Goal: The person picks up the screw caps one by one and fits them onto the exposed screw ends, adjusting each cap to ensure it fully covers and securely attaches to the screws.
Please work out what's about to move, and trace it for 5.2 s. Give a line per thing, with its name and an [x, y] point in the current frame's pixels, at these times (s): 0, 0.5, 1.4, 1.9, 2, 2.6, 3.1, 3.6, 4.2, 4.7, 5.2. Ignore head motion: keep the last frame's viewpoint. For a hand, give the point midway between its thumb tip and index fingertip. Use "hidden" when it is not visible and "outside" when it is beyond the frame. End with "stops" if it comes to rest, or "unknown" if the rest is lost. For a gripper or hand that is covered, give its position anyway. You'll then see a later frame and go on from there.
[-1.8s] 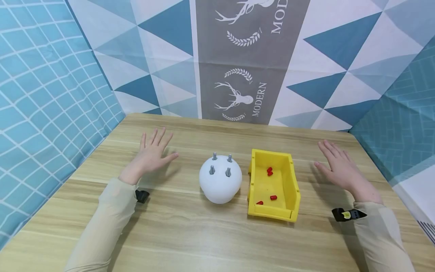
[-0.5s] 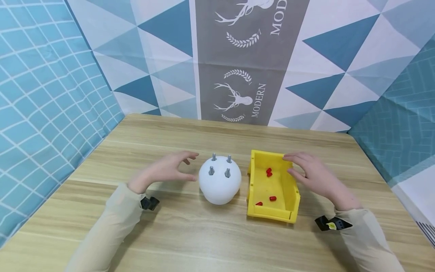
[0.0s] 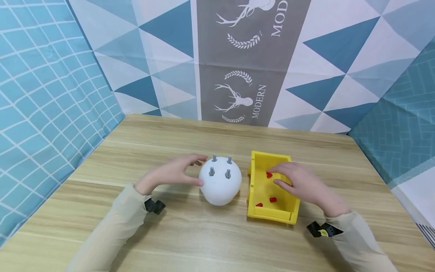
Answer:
red screw cap: [259, 205] [259, 205] [259, 205] [259, 204] [259, 204] [261, 201] [264, 197] [265, 191] [265, 182] [266, 171] [265, 166]
right hand: [269, 179] [260, 188] [256, 205] [256, 208] [256, 207] [258, 203] [261, 200] [261, 198] [262, 188] [263, 176] [261, 172]

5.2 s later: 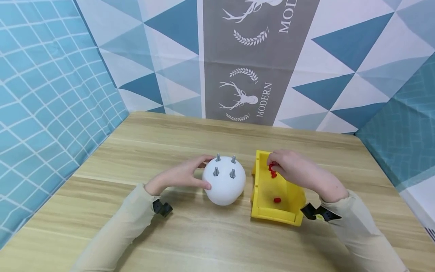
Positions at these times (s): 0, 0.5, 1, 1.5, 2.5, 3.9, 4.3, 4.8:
red screw cap: [271, 166] [269, 162] [263, 158] [248, 153] [226, 150] [218, 155] stops
right hand: [267, 172] [266, 167] [259, 162] [244, 155] [223, 151] [214, 155] [214, 157] [213, 159]

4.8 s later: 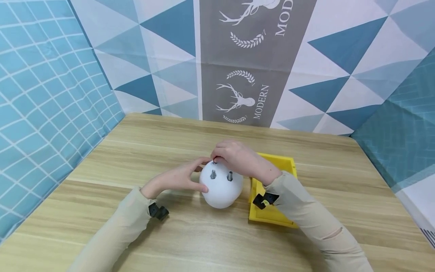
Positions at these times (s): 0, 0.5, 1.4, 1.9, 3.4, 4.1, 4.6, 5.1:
right hand: [210, 161] [210, 160] [227, 161] [248, 166] [272, 198] [273, 202] stops

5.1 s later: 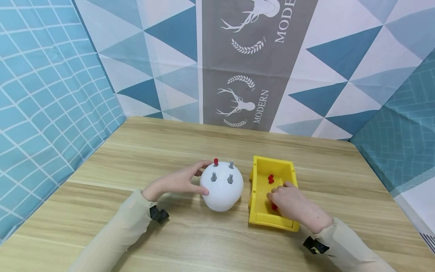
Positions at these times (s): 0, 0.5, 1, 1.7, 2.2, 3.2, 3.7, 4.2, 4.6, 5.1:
red screw cap: [275, 206] [275, 207] [275, 203] [277, 184] [273, 175] [250, 160] [241, 160] [235, 158] stops
right hand: [273, 206] [273, 209] [274, 207] [274, 188] [270, 178] [246, 163] [238, 161] [233, 160] [229, 161] [228, 161]

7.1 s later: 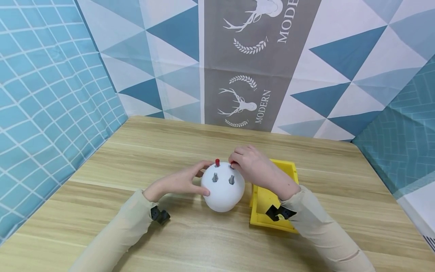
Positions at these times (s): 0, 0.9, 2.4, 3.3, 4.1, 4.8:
right hand: [227, 167] [228, 169] [262, 166] [259, 174] [262, 181] [268, 183]

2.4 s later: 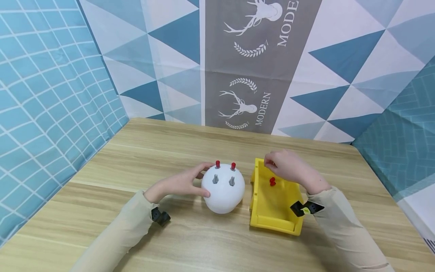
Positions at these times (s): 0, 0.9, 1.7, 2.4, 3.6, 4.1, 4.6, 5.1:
red screw cap: [273, 180] hidden hidden hidden [272, 183] [269, 180] [266, 174] [260, 170]
right hand: [262, 168] [259, 176] [262, 183] [269, 185] [269, 182] [266, 179] [264, 174] [257, 171]

